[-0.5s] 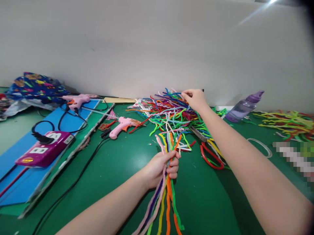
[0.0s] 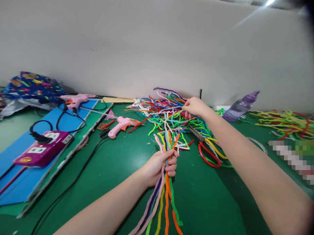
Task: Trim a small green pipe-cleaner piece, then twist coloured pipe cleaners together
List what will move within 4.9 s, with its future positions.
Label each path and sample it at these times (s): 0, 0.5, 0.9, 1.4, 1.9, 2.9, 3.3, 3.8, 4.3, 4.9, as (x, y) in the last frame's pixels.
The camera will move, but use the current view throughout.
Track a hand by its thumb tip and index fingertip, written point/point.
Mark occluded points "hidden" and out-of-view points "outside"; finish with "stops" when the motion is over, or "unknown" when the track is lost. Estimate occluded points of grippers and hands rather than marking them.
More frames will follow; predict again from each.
bunch of multicoloured pipe cleaners: (164, 174) (162, 170) (164, 171) (166, 174) (165, 171) (170, 184) (171, 182) (172, 184) (170, 188) (163, 189)
blue pipe cleaner: (181, 105) (194, 139) (177, 170) (176, 177) (171, 169) (177, 191) (180, 187) (179, 189) (176, 195) (172, 195)
pale pinkish-white pipe cleaner: (167, 127) (167, 127) (167, 127) (167, 127) (167, 127) (167, 127) (167, 127) (167, 127) (167, 127) (174, 136)
left hand: (174, 151)/(177, 157) (165, 141)/(167, 146) (167, 142)/(172, 142) (171, 144)/(173, 149) (165, 140)/(166, 143) (181, 159)/(180, 167) (181, 159)/(185, 164) (182, 161)/(187, 167) (182, 160)/(183, 167) (166, 150)/(166, 158)
right hand: (182, 109)/(184, 113) (186, 123)/(186, 120) (172, 159)/(176, 161) (171, 164)/(176, 165) (170, 174)/(171, 166) (179, 155)/(180, 155) (182, 150)/(181, 151) (181, 152)/(181, 157) (189, 147)/(184, 143) (178, 155)/(177, 145)

